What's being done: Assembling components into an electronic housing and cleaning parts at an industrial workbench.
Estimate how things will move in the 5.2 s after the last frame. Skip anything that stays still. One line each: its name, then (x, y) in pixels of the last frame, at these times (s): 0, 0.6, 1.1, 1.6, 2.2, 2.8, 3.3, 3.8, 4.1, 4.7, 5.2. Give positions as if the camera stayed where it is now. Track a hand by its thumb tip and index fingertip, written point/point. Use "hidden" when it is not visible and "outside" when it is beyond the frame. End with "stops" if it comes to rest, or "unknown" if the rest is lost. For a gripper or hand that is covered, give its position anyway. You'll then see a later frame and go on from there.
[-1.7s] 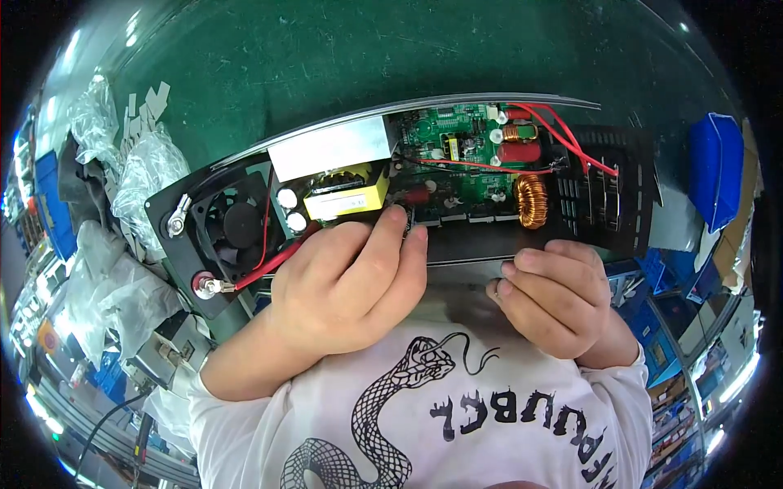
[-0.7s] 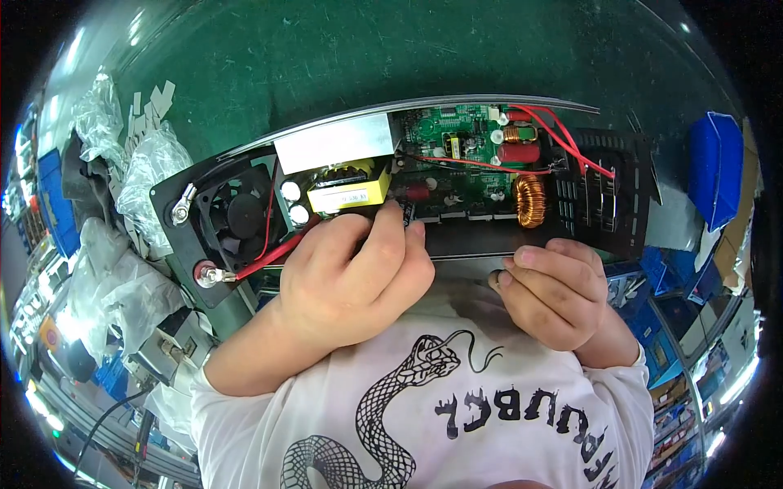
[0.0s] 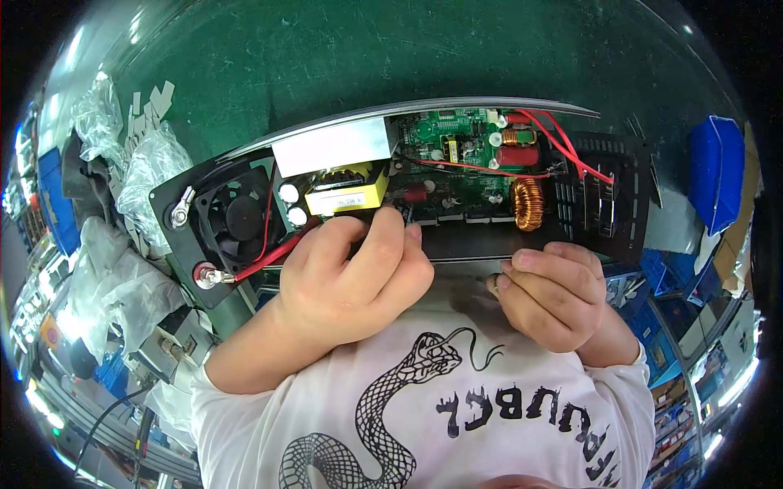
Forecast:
left hand: (398, 236)/(401, 249) (391, 246)/(411, 228) (424, 338)/(447, 342) (431, 337)/(441, 340) (428, 340)/(435, 350) (434, 222)/(428, 218) (419, 231)/(423, 232) (427, 220)/(427, 220) (411, 234)/(422, 224) (410, 245)/(429, 241) (433, 228)/(440, 213)
right hand: (507, 290)/(502, 286) (503, 281)/(507, 287) (464, 344)/(462, 331) (454, 335)/(446, 326) (455, 342)/(447, 340) (484, 234)/(488, 223) (484, 217)/(483, 206) (494, 221)/(503, 220) (502, 219)/(526, 221) (515, 227)/(525, 200) (508, 217)/(499, 202)

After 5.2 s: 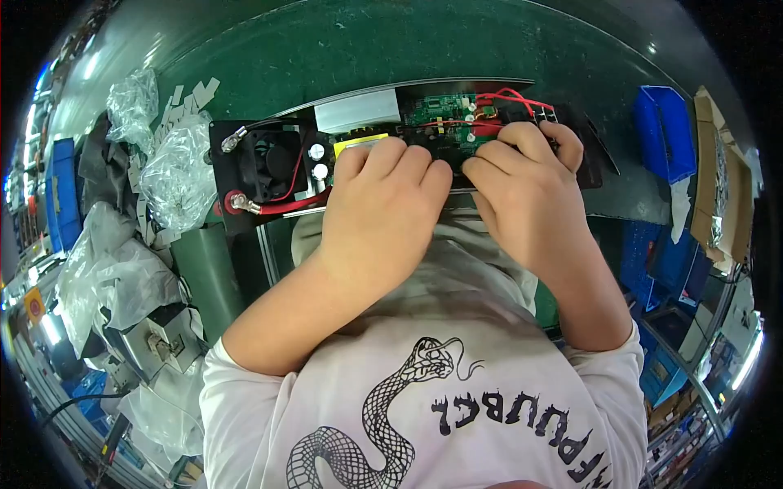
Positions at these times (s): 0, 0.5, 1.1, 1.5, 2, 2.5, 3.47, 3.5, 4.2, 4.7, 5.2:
open black inverter housing with circuit board: (404, 137) (404, 137) (404, 137) (404, 137) (404, 137) (404, 137) (404, 137) (404, 137) (326, 192) (187, 219) (128, 17)
left hand: (426, 197)/(431, 182) (435, 184)/(431, 175) (187, 205)/(182, 199) (191, 201)/(189, 198) (193, 191)/(191, 191) (245, 256)/(247, 255) (321, 233)/(349, 238) (317, 234)/(345, 239) (309, 236)/(333, 246) (326, 242)/(350, 256) (341, 270)/(358, 260)
right hand: (486, 187)/(476, 172) (487, 170)/(480, 152) (453, 256)/(447, 251) (463, 262)/(458, 258) (443, 256)/(439, 251) (415, 279)/(410, 270) (392, 189)/(394, 181) (391, 188)/(395, 181) (397, 192)/(396, 179) (400, 175)/(400, 164) outside

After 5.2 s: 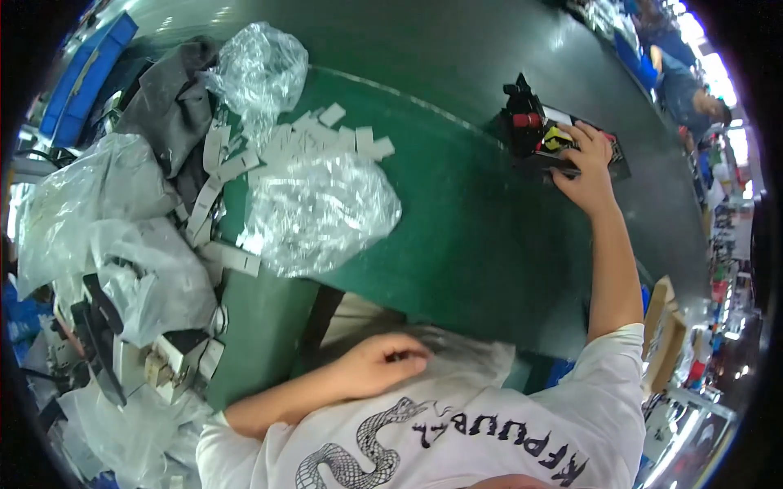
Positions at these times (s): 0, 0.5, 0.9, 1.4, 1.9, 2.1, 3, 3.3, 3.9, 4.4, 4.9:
open black inverter housing with circuit board: (560, 137) (701, 334) stops
gray cloth: (171, 100) (171, 100) (171, 100) (174, 94) (207, 180) (253, 186) (267, 179) (272, 88) (200, 105) stops
clear plastic bag of small metal parts: (322, 214) (322, 214) (322, 214) (322, 214) (322, 214) (322, 214) (322, 214) (322, 214) (327, 214) (309, 243) (324, 242)
left hand: (422, 364)/(427, 358) (438, 351)/(442, 342) (298, 271)/(290, 254) (297, 234)/(279, 212) (239, 210)/(258, 185) (303, 219)/(298, 191) (277, 225)/(259, 211) (265, 241)/(242, 232) (298, 237)/(274, 194) (274, 238)/(240, 208) (284, 238)/(260, 201)
right hand: (558, 170)/(564, 159) (500, 68)/(496, 39) (215, 179)/(183, 153) (197, 98)/(199, 90) (286, 231)/(251, 212) (305, 232)/(239, 197) (297, 217)/(279, 181) (241, 108)/(230, 85) (374, 191)/(375, 164) (362, 204)/(345, 167) (373, 206)/(367, 199)

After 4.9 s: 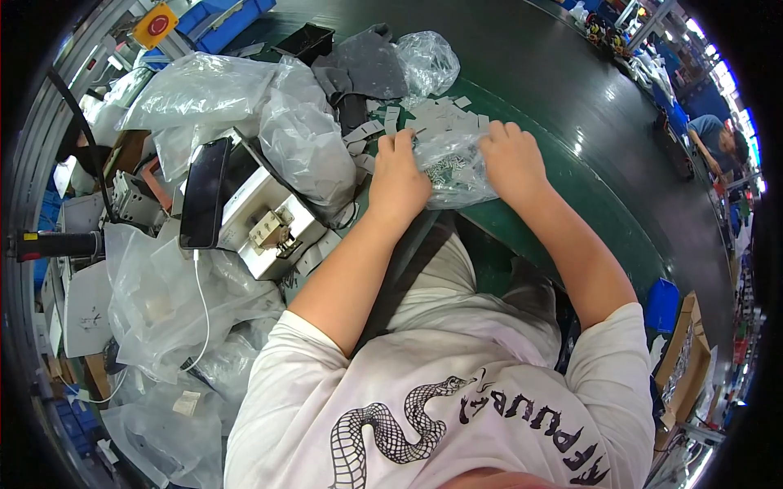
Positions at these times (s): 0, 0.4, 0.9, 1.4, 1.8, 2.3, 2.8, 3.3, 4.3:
clear plastic bag of small metal parts: (455, 169) (466, 167) (454, 168) (471, 158) (472, 147) (488, 157) (472, 147) (490, 148) (462, 144)
left hand: (416, 170)/(408, 135) (420, 157)/(408, 149) (406, 118)/(405, 125) (426, 118)/(422, 123) (416, 103)/(421, 104) (453, 138)/(443, 126) (416, 100)/(417, 113) (462, 124)/(456, 109) (427, 116)/(417, 123)
right hand: (486, 159)/(484, 151) (485, 139)/(480, 128) (451, 144)/(448, 132) (455, 134)/(448, 121) (477, 128)/(467, 115) (469, 129)/(460, 121) (461, 123)/(462, 126) (456, 114)/(448, 117) (451, 126)/(443, 108)

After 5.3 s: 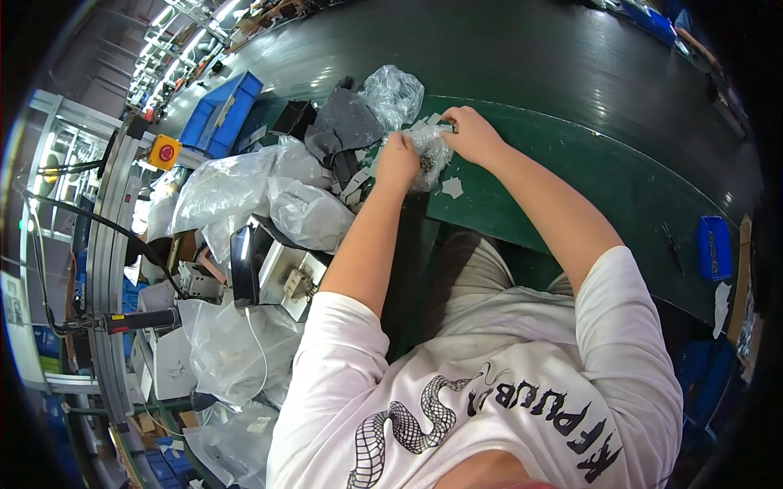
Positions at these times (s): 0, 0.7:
left hand: (410, 138)/(403, 139) (438, 194)/(435, 184)
right hand: (445, 134)/(447, 120) (454, 148)/(453, 144)

